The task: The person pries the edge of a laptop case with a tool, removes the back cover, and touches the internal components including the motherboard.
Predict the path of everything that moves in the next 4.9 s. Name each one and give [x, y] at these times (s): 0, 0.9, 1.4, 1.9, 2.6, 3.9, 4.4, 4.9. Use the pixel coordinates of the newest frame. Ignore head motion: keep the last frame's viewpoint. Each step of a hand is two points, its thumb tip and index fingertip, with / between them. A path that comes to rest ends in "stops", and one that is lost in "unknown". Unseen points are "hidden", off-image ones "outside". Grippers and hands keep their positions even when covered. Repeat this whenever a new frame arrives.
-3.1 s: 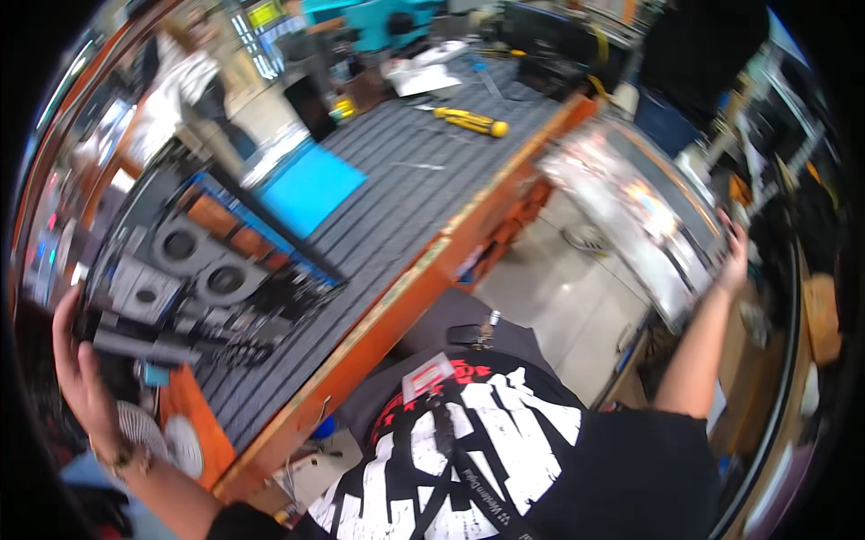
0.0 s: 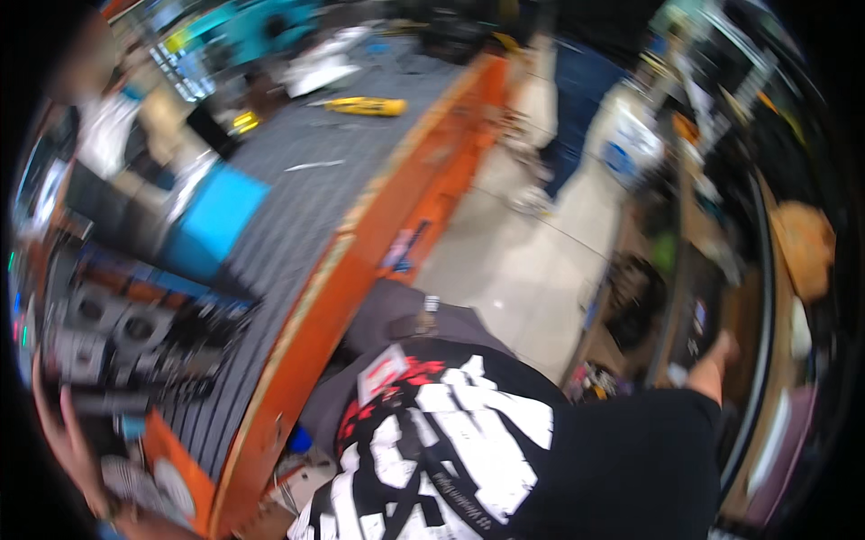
black laptop with exposed internals: [135, 310] [121, 326] [117, 306] [120, 333] [120, 287] [439, 81] [346, 145] [324, 130]
right hand: [732, 335]/[732, 340] [372, 168]/[360, 155] [231, 148]/[237, 138] [77, 140]/[97, 146] [68, 103]/[84, 129] outside unknown

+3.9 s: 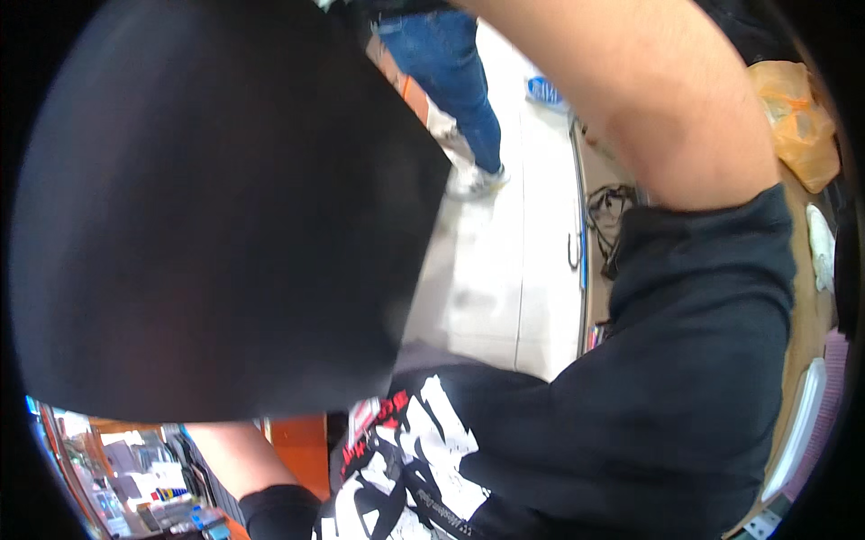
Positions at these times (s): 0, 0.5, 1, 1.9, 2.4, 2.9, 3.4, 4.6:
black laptop with exposed internals: [223, 223] [248, 261] [221, 266] [225, 291] [226, 294] [133, 331] [153, 378] [210, 267]
left hand: [134, 354]/[133, 325] [125, 349]/[125, 319] [120, 325]/[125, 293] [130, 321]/[132, 291] [127, 332]/[129, 305] [96, 427]/[85, 394] [124, 457]/[112, 434] [120, 315]/[123, 280]

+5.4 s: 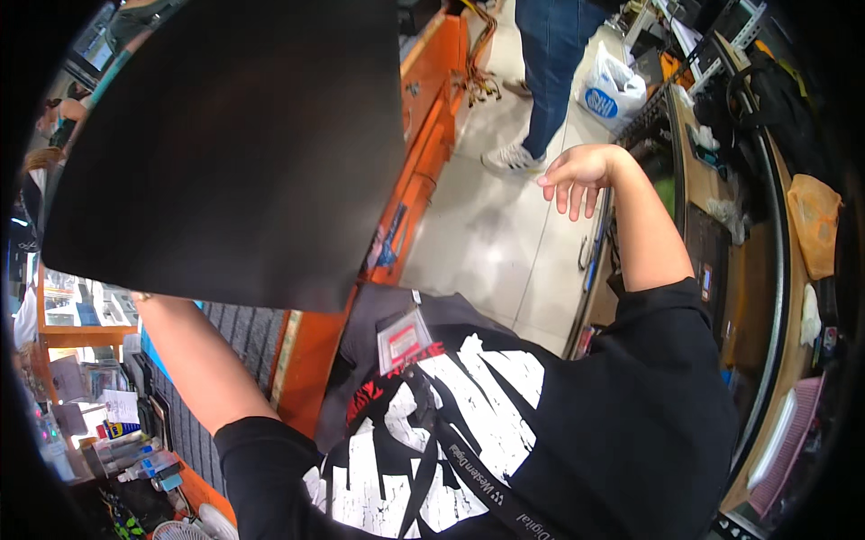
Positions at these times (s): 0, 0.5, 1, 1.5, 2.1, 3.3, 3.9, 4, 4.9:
black laptop with exposed internals: [236, 169] [210, 176] [223, 231] [200, 273] [203, 287] [172, 245] [170, 288] [174, 285] [119, 343]
left hand: [109, 216]/[123, 182] [89, 253]/[99, 210] [103, 257]/[100, 234] [101, 271]/[97, 228] [102, 290]/[95, 236] [118, 275]/[110, 248] [134, 323]/[116, 304] [140, 328]/[118, 310] [142, 458]/[114, 459]
right hand: [543, 187]/[558, 201] [531, 199]/[538, 193] [560, 332]/[571, 321] [553, 310]/[556, 287] [608, 331]/[614, 331] [377, 246]/[361, 160] [76, 125]/[147, 82] [86, 113]/[148, 84] [55, 142]/[74, 122]

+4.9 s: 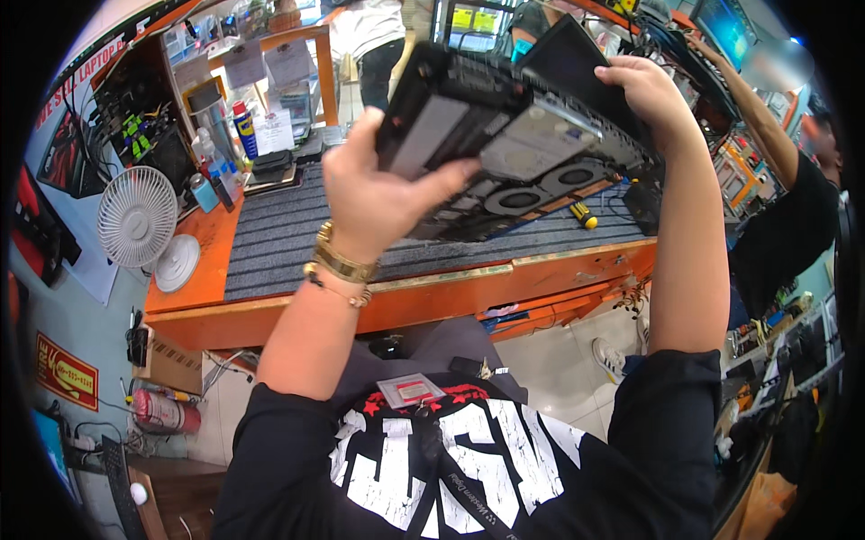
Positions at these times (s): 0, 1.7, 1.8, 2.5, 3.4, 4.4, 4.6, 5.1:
black laptop with exposed internals: [520, 148] [426, 206] [427, 207] [405, 223] [409, 204] stops
left hand: [477, 170]/[421, 126] [469, 181]/[464, 130] [468, 181]/[463, 128] [484, 307]/[469, 301] [249, 207]/[263, 197] [298, 233]/[308, 232] stops
right hand: [598, 73]/[597, 77] [486, 209]/[488, 200] [486, 209]/[488, 200] [507, 224]/[510, 210] [512, 198]/[506, 188] [516, 200]/[509, 190] stops

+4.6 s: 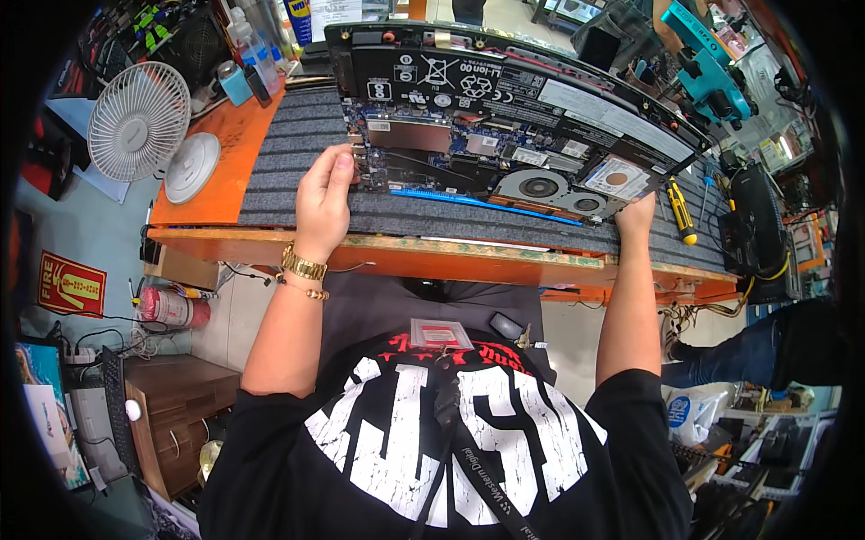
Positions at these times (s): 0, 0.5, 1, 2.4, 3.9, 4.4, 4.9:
left hand: [348, 155]/[361, 154] [352, 157]/[363, 158] [357, 160]/[362, 160] [358, 161]/[363, 160] [366, 162]/[368, 163] [364, 165]/[366, 165] [373, 164]/[371, 158]
right hand: [627, 178]/[620, 163] [628, 181]/[622, 163] [629, 181]/[620, 165] [630, 179]/[621, 163] [629, 178]/[623, 164] [626, 176]/[621, 162] [716, 174]/[704, 168]

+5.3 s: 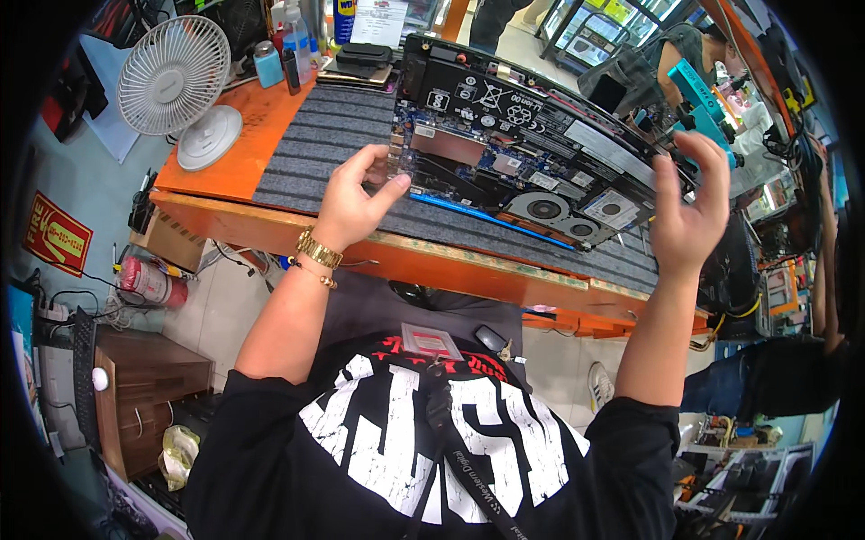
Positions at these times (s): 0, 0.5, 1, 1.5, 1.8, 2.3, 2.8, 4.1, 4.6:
black laptop with exposed internals: [527, 153] [525, 152] [522, 156] [532, 152] [617, 125] [626, 114] [594, 114] [617, 114] [610, 113]
left hand: [408, 180]/[398, 157] [415, 198]/[407, 159] [412, 203]/[397, 164] [422, 191]/[410, 142] [484, 121]/[503, 49] [603, 0]/outside [548, 18]/[634, 4] [701, 41]/[662, 42] [683, 55]/[656, 46]
right hand: [665, 155]/[682, 136] [574, 151]/[590, 96] [556, 149]/[578, 97] [608, 159]/[642, 111] [692, 153]/[720, 128] [652, 154]/[680, 144] [609, 156]/[638, 139] [635, 146]/[647, 147] [635, 140]/[645, 145]

